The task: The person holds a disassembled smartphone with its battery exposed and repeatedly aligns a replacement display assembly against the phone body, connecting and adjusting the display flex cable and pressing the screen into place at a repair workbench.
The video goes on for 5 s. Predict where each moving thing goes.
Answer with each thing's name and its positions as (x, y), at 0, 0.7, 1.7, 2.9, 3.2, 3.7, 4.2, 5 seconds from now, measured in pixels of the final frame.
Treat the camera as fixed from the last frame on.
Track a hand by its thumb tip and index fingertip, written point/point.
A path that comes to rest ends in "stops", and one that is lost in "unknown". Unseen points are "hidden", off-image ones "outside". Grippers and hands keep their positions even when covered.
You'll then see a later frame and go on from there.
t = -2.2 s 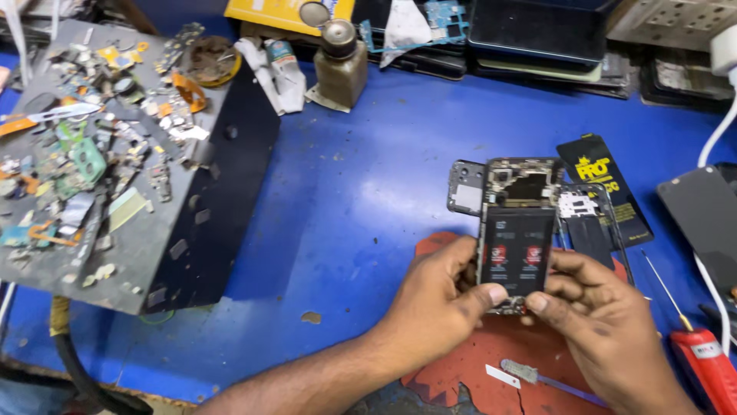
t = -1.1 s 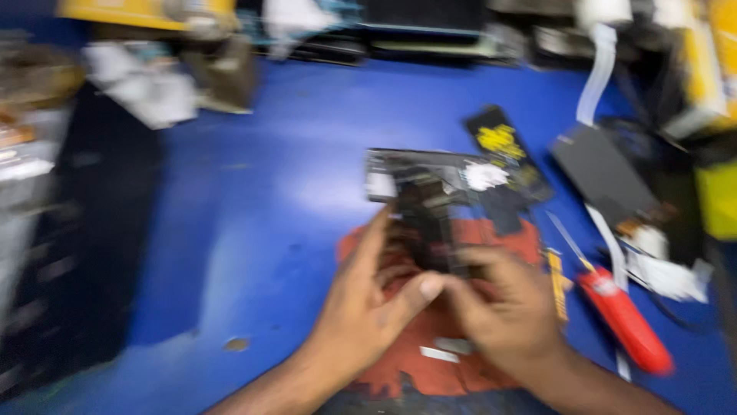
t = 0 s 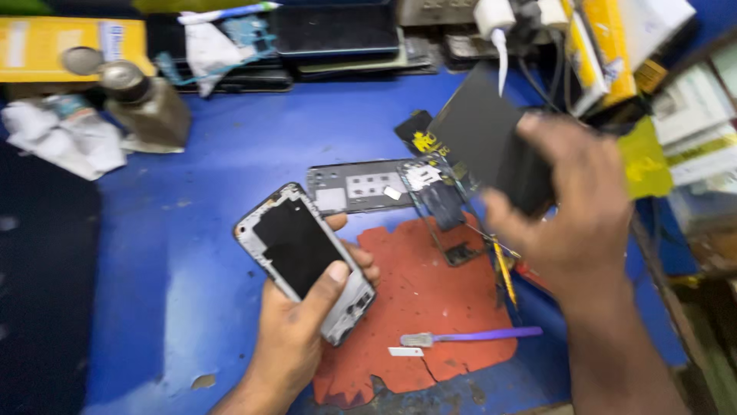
disassembled smartphone body: (306, 261) (276, 246) (246, 239) (291, 253) (289, 253) (287, 253) (260, 244) (265, 246)
black phone display panel: (497, 142) (383, 241) (384, 239) (375, 257) (374, 258) (374, 257) (342, 237) (339, 228)
left hand: (337, 268)/(336, 223) (334, 254)/(316, 208) (302, 239)/(273, 197) (341, 265)/(338, 234) (339, 265)/(336, 236) (340, 265)/(336, 231) (306, 244)/(303, 218) (313, 247)/(308, 220)
right hand: (498, 193)/(536, 130) (387, 291)/(400, 218) (390, 291)/(406, 220) (413, 279)/(417, 240) (411, 280)/(419, 242) (412, 278)/(412, 233) (401, 293)/(385, 237) (409, 302)/(404, 299)

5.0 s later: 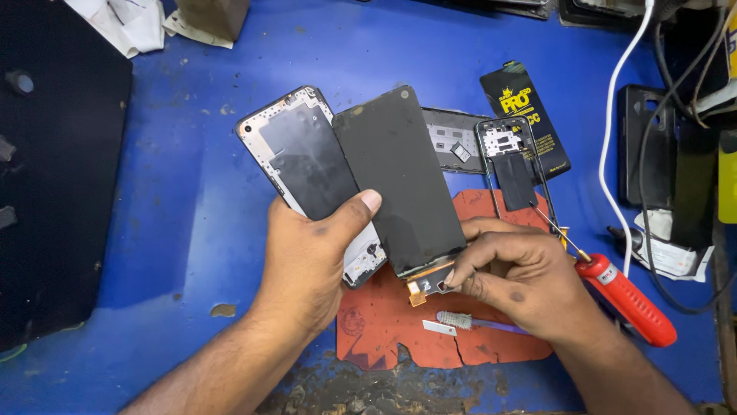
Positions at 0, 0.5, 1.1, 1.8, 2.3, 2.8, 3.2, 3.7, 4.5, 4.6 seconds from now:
disassembled smartphone body: (314, 184) (310, 183) (309, 181) (306, 178) (304, 178) (307, 176) (329, 188) (334, 196) stops
black phone display panel: (400, 182) (392, 178) (388, 174) (390, 174) (386, 172) (387, 171) (405, 188) (406, 194) (408, 199) (412, 201)
left hand: (370, 199)/(368, 165) (365, 194)/(364, 165) (364, 193)/(364, 167) (364, 193)/(363, 160) (359, 189)/(354, 153) (364, 190)/(363, 159) (381, 209)/(387, 189) (385, 213)/(387, 189) stops
right hand: (457, 282)/(454, 279) (458, 276)/(455, 267) (455, 274)/(451, 265) (459, 274)/(454, 266) (456, 277)/(455, 266) (476, 270)/(461, 266) (460, 261)/(445, 217) (414, 287)/(424, 223) (465, 270)/(439, 206) (474, 270)/(442, 207)

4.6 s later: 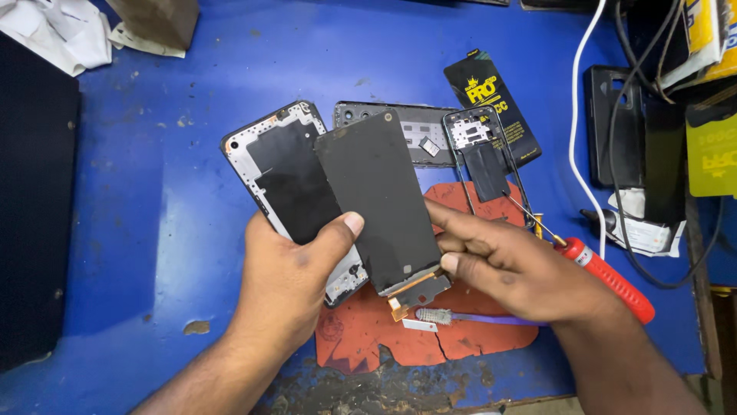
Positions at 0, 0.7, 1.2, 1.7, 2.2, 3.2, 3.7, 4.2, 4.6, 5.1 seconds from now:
disassembled smartphone body: (302, 202) (292, 196) (299, 200) (287, 195) (291, 198) (291, 199) (295, 199) (356, 229) (357, 227) (323, 222)
black phone display panel: (379, 201) (371, 195) (376, 199) (365, 190) (367, 191) (366, 188) (371, 183) (454, 125) (402, 153) (339, 165)
left hand: (352, 221)/(355, 194) (342, 211)/(344, 178) (350, 218)/(357, 192) (339, 209)/(340, 173) (343, 211)/(347, 177) (344, 213)/(346, 181) (347, 208)/(350, 175) (396, 250)/(403, 198) (397, 247)/(401, 214) (375, 231)/(370, 201)
right hand: (446, 265)/(412, 204) (462, 230)/(445, 206) (435, 263)/(417, 213) (444, 289)/(430, 255) (429, 263)/(429, 250) (426, 255)/(436, 247) (428, 250)/(432, 189) (457, 211)/(465, 191) (436, 223)/(454, 221) (401, 273)/(402, 225)

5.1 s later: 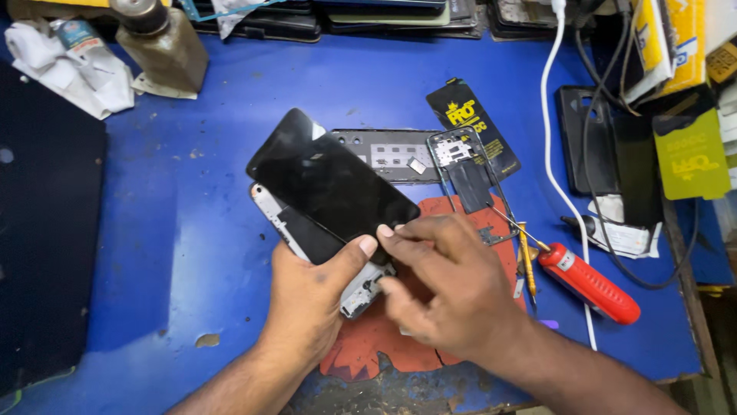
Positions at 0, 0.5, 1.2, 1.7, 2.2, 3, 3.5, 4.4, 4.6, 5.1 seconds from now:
disassembled smartphone body: (320, 236) (348, 241) (346, 210) (347, 195) (349, 184) (347, 183) (347, 186) (351, 193) (342, 203) (354, 204)
black phone display panel: (333, 184) (371, 193) (458, 136) (449, 149) (439, 163) (429, 167) (432, 172) (430, 167) stops
left hand: (367, 242)/(363, 215) (385, 251)/(384, 225) (351, 219)/(351, 180) (377, 265)/(324, 161) (378, 246)/(355, 197) (388, 263)/(351, 203) (382, 258)/(348, 211) (378, 246)/(350, 198) (337, 232)/(337, 180) (322, 231)/(334, 169)
right hand: (393, 279)/(390, 234) (424, 249)/(426, 238) (472, 213)/(478, 200) (461, 219)/(464, 196) (444, 228)/(447, 203) (435, 233)/(443, 207) (433, 241)/(446, 213) (445, 230)/(452, 202) (441, 227)/(447, 198) (450, 220)/(453, 193)

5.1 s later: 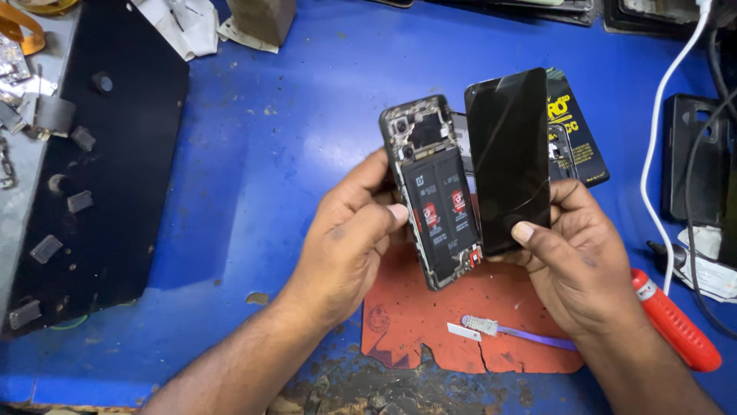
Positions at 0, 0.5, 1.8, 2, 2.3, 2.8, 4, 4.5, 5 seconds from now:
left hand: (395, 214)/(416, 150) (409, 215)/(411, 149) (399, 203)/(395, 107) stops

